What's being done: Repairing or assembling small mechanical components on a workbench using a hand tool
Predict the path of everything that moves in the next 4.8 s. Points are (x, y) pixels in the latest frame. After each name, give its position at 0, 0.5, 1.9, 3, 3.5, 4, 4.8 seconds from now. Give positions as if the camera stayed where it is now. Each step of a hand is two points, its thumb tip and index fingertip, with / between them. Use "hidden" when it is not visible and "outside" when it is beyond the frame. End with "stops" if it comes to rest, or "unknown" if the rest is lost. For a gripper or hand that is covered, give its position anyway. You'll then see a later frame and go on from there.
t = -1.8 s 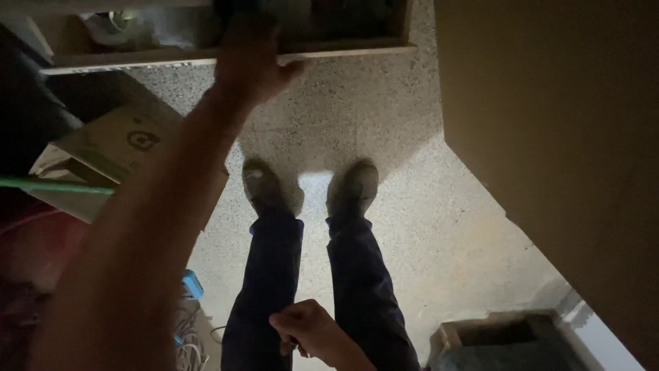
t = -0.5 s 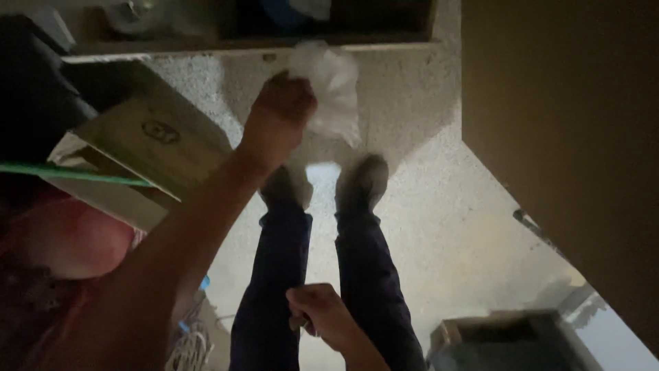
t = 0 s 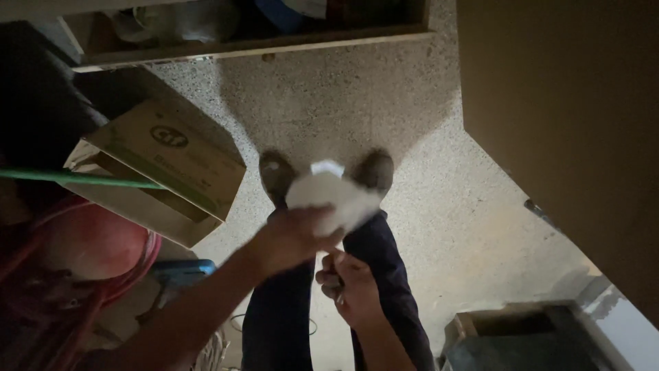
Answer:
small white plastic bag: (332, 201) (315, 231) (295, 231) (295, 244) (300, 241) (288, 243) (319, 353)
handful of metal sockets: (335, 286) (327, 285) hidden hidden hidden (312, 296) outside
left hand: (324, 242)/(344, 230) (295, 245)/(294, 234) (328, 251)/(321, 247) (322, 242)/(318, 236) (317, 244)/(313, 236) (315, 238)/(312, 227) (313, 367)/(276, 321)
right hand: (335, 250)/(319, 243) (324, 260)/(320, 271) (293, 269)/(300, 278) (294, 281)/(300, 287) (297, 283)/(306, 293) (303, 280)/(307, 287) (355, 345)/(367, 362)

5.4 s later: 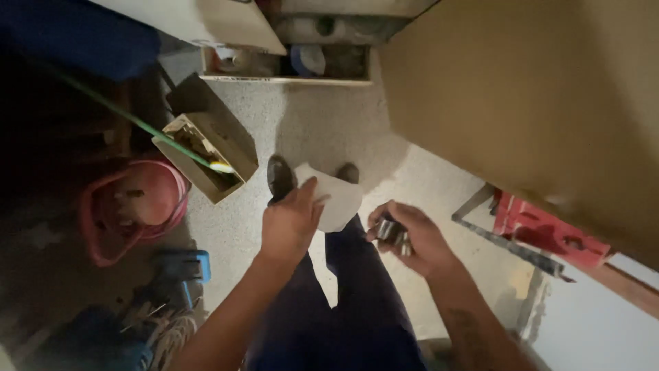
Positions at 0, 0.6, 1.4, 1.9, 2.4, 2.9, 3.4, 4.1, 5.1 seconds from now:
small white plastic bag: (332, 198) (290, 312) outside outside outside outside outside outside outside
handful of metal sockets: (392, 235) (344, 336) hidden hidden hidden hidden hidden hidden hidden
left hand: (318, 202)/(316, 179) (316, 333)/(314, 308) outside outside outside outside outside outside outside
right hand: (389, 204)/(374, 216) (344, 287)/(309, 304) outside outside outside outside outside outside outside

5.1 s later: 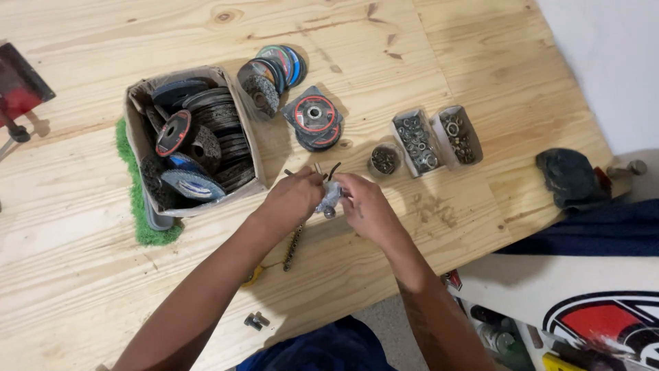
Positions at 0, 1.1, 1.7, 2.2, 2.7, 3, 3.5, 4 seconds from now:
yellow screwdriver bit strips: (292, 247) (294, 238) (301, 233) (301, 231) (313, 208) (331, 174) (318, 181) (317, 187)
left hand: (315, 196)/(317, 199) (295, 249)/(286, 239) (305, 249)/(299, 235) (302, 243)/(298, 232) (309, 226)/(302, 203) (327, 188)/(325, 183) (313, 208)/(316, 199) (319, 218)/(320, 206)
right hand: (340, 200)/(333, 177) (339, 191)/(323, 175) (315, 198)/(304, 175) (314, 184)/(312, 177) (344, 173)/(340, 159) (352, 176)/(344, 160) (328, 183)/(322, 167) (332, 188)/(320, 181)

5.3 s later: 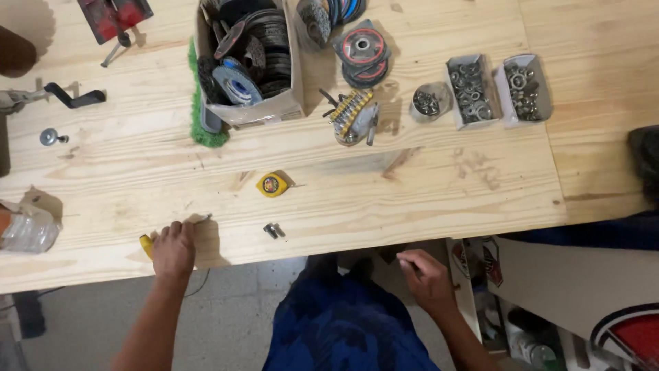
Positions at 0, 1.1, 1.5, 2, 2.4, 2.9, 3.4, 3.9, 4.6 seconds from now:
yellow T-handle screwdriver: (152, 244) (311, 109) (287, 96) (285, 52) (285, 34) (273, 77) (315, 74) (315, 95) (331, 103)
left hand: (185, 236)/(187, 230) (328, 144)/(333, 143) (327, 136)/(334, 129) (336, 118)/(338, 101) (328, 128)/(318, 105) (330, 135)/(323, 123) (325, 136)/(321, 124) (327, 135)/(322, 126) (329, 113)/(327, 105)
right hand: (402, 262)/(398, 256) (340, 128)/(357, 98) (315, 113)/(324, 86) (306, 64)/(313, 31) (299, 43)/(301, 5) (285, 92)/(277, 63) (304, 75)/(335, 74) (303, 103)/(326, 95) (363, 120)/(376, 110)

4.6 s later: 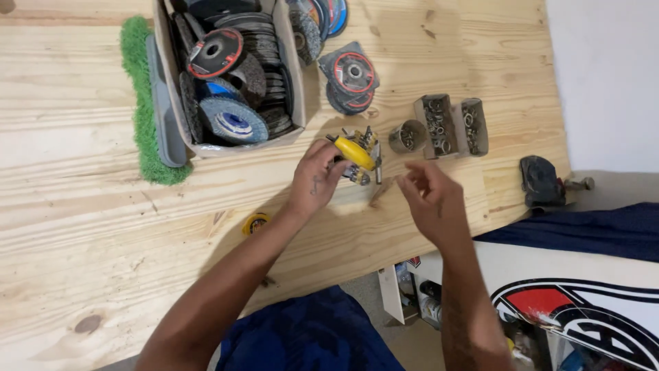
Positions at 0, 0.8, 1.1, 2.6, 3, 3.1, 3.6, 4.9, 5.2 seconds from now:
small white plastic bag: (372, 161) (372, 161) (364, 156) outside hidden hidden hidden outside outside
yellow screwdriver bit strips: (359, 165) (359, 165) (348, 152) outside outside hidden hidden outside outside
yellow T-handle screwdriver: (354, 154) (354, 154) (341, 149) outside outside outside outside outside outside
metal cup of hex keys and tools: (356, 165) (356, 165) (340, 160) outside outside outside outside outside outside
white cabinet door with crest sticker: (571, 294) (571, 294) (571, 294) (571, 294) outside outside (598, 202) outside outside
left hand: (350, 161)/(348, 153) (315, 194)/(315, 181) (292, 260)/(291, 252) outside (597, 367)/(600, 364) (590, 363)/(592, 354) (475, 306)/(492, 299) (402, 337)/(418, 331) (449, 366)/(463, 352)
right hand: (400, 179)/(407, 167) (343, 211)/(368, 174) (323, 174)/(353, 149) outside outside unknown

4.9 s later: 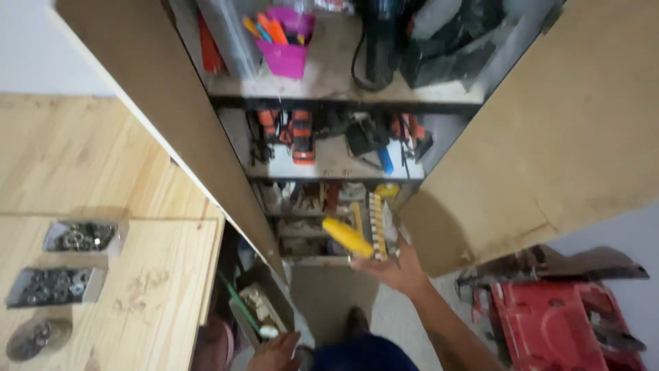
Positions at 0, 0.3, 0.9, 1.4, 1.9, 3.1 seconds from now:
small white plastic bag: (389, 225) (387, 225) (355, 280) (279, 324) (232, 348) outside
yellow screwdriver bit strips: (371, 225) (367, 227) (334, 284) (265, 344) outside outside
yellow T-handle screwdriver: (348, 238) (347, 244) (318, 311) outside outside outside
metal cup of hex keys and tools: (371, 238) (368, 240) (337, 298) (269, 352) outside outside
left hand: (293, 357)/(298, 329) (302, 341)/(299, 313) (339, 336)/(269, 266) outside/(220, 339) outside outside
right hand: (355, 259)/(373, 226) (352, 262)/(382, 230) (304, 345)/(310, 277) outside/(247, 367) outside/(242, 356) outside

